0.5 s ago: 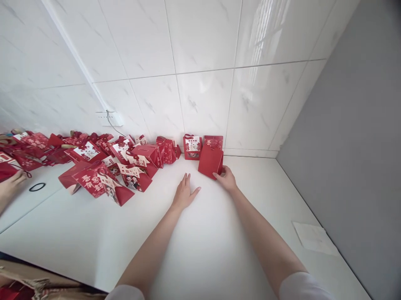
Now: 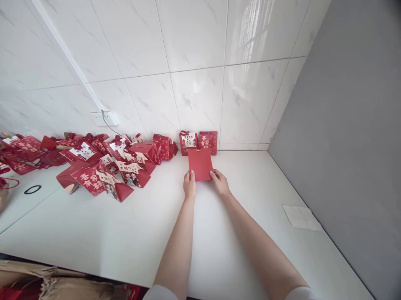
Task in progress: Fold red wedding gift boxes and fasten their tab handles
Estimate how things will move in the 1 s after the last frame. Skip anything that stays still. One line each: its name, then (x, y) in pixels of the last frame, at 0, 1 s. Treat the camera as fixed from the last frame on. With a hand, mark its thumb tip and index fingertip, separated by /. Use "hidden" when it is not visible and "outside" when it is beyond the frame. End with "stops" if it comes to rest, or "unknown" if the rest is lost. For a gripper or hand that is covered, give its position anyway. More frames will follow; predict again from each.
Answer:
right hand: (211, 172)/(208, 170) (200, 181)/(203, 166)

